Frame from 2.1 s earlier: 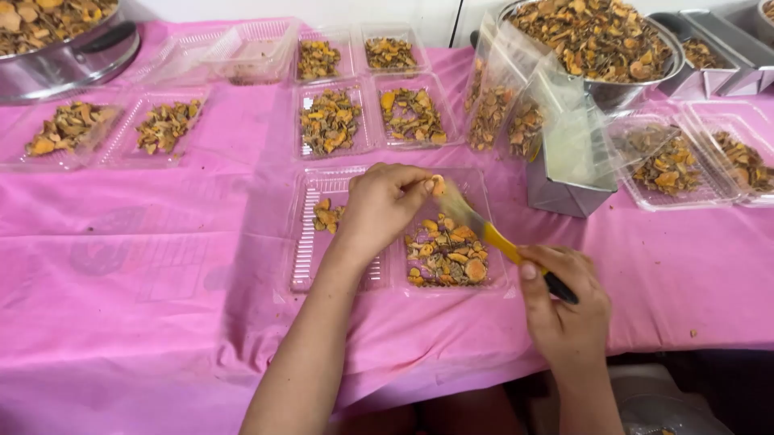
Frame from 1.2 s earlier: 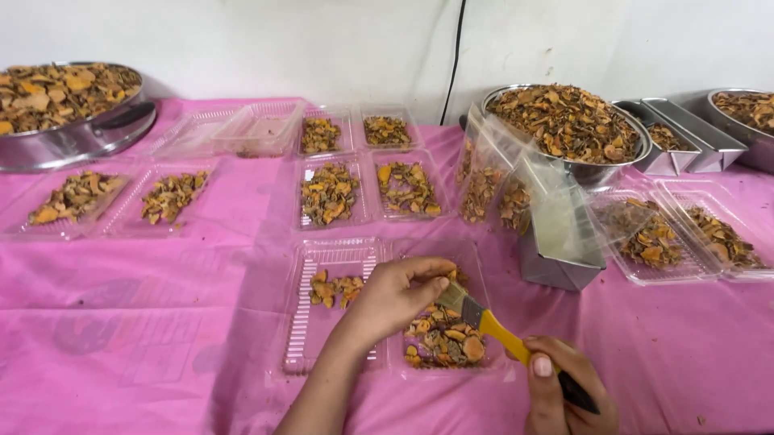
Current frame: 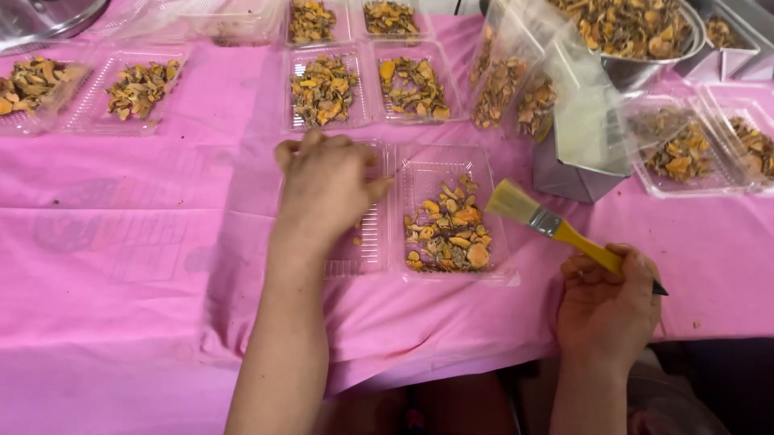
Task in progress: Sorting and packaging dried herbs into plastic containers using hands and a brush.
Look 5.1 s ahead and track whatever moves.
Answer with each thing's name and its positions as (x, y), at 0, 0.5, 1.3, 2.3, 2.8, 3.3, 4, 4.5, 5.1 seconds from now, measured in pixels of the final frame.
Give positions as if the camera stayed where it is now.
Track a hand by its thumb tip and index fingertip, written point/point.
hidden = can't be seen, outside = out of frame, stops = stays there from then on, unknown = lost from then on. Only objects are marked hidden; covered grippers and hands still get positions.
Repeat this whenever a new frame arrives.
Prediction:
yellow-handled paintbrush: (573, 238) (546, 246) (527, 232) (542, 224) (543, 225) (535, 224) (478, 245) (551, 234) (539, 227)
dried orange herb slice: hidden hidden hidden hidden hidden (441, 164) (425, 143) hidden hidden
left hand: (402, 184)/(367, 186) (413, 228)/(421, 236) (446, 183)/(445, 195) (371, 177)/(367, 164) (440, 202)/(426, 217) (435, 157)/(439, 161) (411, 130)/(434, 139) (437, 233)/(406, 220) (442, 182)/(452, 177)
right hand: (632, 255)/(610, 251) (602, 258)/(585, 255) (584, 259)/(564, 249) (595, 244)/(576, 235) (590, 247)/(578, 236) (586, 273)/(579, 246) (505, 251)/(501, 244) (604, 248)/(601, 246) (591, 276)/(580, 258)

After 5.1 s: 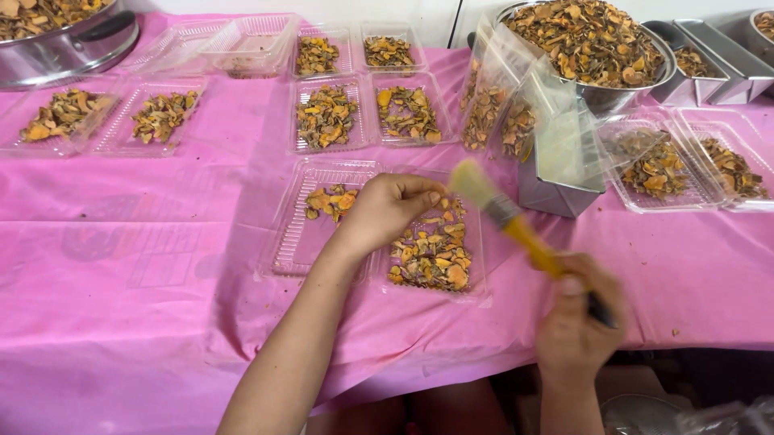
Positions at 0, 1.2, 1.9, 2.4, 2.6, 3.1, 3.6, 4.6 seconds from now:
yellow-handled paintbrush: (525, 236) (536, 248) (508, 241) (497, 245) (479, 252) (542, 242) (522, 250) (539, 242)
left hand: (438, 197)/(448, 193) (435, 230)/(434, 235) (430, 183)/(438, 180) (424, 190)/(425, 190) (417, 177)/(422, 179) (432, 222)/(430, 217) (427, 204)/(430, 208) (440, 192)/(452, 182)
right hand: (572, 278)/(563, 263) (593, 260)/(582, 260) (555, 288)/(544, 266) (522, 264)/(517, 258) (502, 268)/(500, 260) (598, 258)/(585, 257) (565, 269)/(552, 260) (599, 268)/(584, 259)

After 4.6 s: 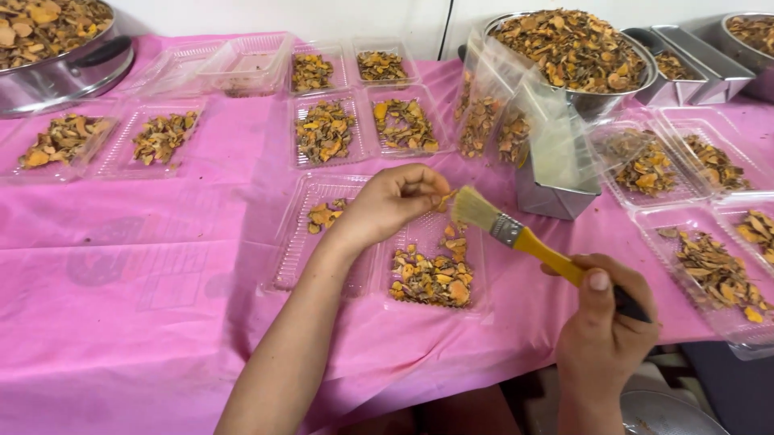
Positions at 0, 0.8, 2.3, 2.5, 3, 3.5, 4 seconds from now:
yellow-handled paintbrush: (538, 248) (494, 259) (541, 265) (540, 266) (520, 258) (515, 255) (538, 247)
dried orange herb slice: (443, 199) (444, 173) hidden hidden hidden hidden hidden
left hand: (438, 202)/(449, 192) (441, 186)/(449, 148) (441, 244)/(470, 217) (446, 240)/(451, 241) (423, 214)/(436, 195) (415, 192)/(429, 181) (348, 220)/(356, 227)
right hand: (598, 270)/(582, 262) (535, 268)/(525, 265) (593, 279)/(579, 275) (591, 282)/(577, 277) (562, 295)/(554, 277) (547, 271)/(543, 268) (590, 263)/(578, 257)

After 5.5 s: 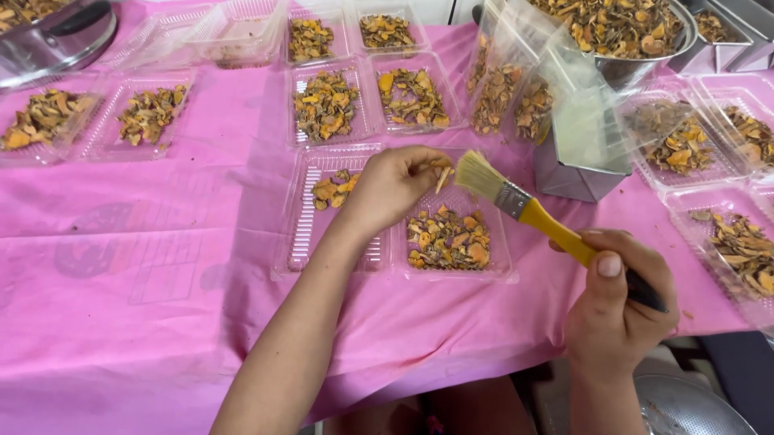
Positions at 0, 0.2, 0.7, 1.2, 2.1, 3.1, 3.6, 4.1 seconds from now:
yellow-handled paintbrush: (545, 222) (541, 214) (542, 220) (513, 224) (560, 249) (557, 215) (516, 217) (562, 211)
dried orange herb slice: (443, 179) (443, 171) (441, 162) (453, 171) hidden hidden hidden hidden
dried orange herb slice: hidden hidden hidden hidden hidden (452, 170) (445, 154) (461, 144)
left hand: (437, 173)/(455, 163) (437, 172)/(452, 165) (438, 167)/(451, 164) (451, 172)/(462, 158) (423, 239)/(446, 217) (446, 175)/(450, 163) (452, 169)/(457, 138) (461, 161)/(461, 132)
right hand: (611, 257)/(599, 240) (611, 263)/(601, 239) (582, 240)/(578, 231) (535, 235)/(532, 234) (617, 254)/(599, 256) (608, 256)/(599, 235) (554, 246)/(552, 229) (623, 233)/(609, 223)

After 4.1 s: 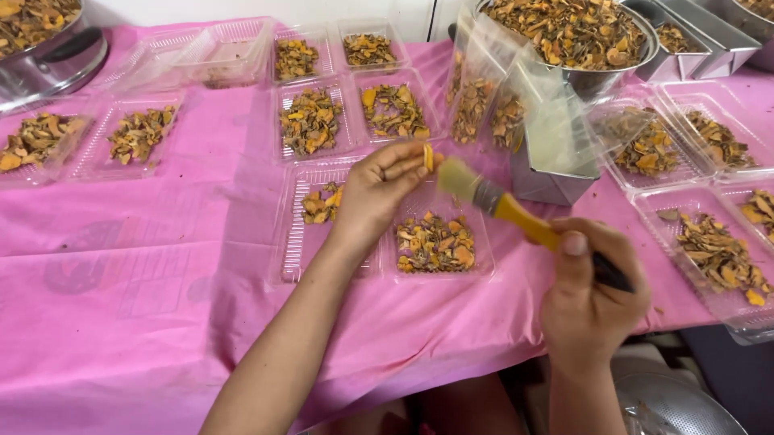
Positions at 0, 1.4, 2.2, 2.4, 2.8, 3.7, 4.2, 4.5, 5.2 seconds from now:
yellow-handled paintbrush: (520, 216) (548, 225) (496, 234) (524, 231) (504, 235) (548, 235) (533, 240) (526, 240) (491, 240)
dried orange herb slice: hidden (445, 189) (432, 189) (428, 189) hidden hidden hidden hidden hidden
dried orange herb slice: hidden hidden hidden hidden hidden hidden hidden (441, 199) (424, 176)
left hand: (429, 173)/(430, 146) (427, 193)/(440, 183) (429, 205)/(442, 174) (428, 204)/(444, 176) (427, 199)/(438, 170) (437, 235)/(430, 211) (434, 225)/(430, 218) (443, 203)/(443, 193) (423, 184)/(430, 169)
right hand: (572, 235)/(563, 226) (620, 250)/(603, 246) (546, 260)/(536, 249) (574, 266)/(565, 252) (557, 278)/(548, 260) (606, 249)/(583, 246) (588, 255)/(570, 250) (576, 279)/(562, 263) (529, 268)/(524, 255)

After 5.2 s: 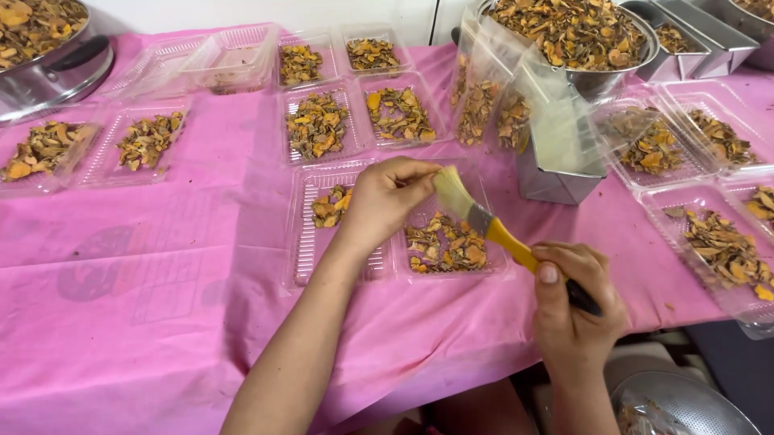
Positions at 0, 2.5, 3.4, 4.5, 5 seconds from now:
yellow-handled paintbrush: (505, 239) (537, 257) (532, 212) (530, 229) (515, 221)
left hand: (435, 184)/(441, 169) (433, 213)/(427, 221) (433, 186)/(439, 186) (438, 202)/(443, 195) (433, 172)/(432, 159)
right hand: (545, 266)/(538, 254) (591, 253)/(569, 252) (583, 263)/(581, 235) (581, 246)/(570, 238) (560, 262)/(554, 244)

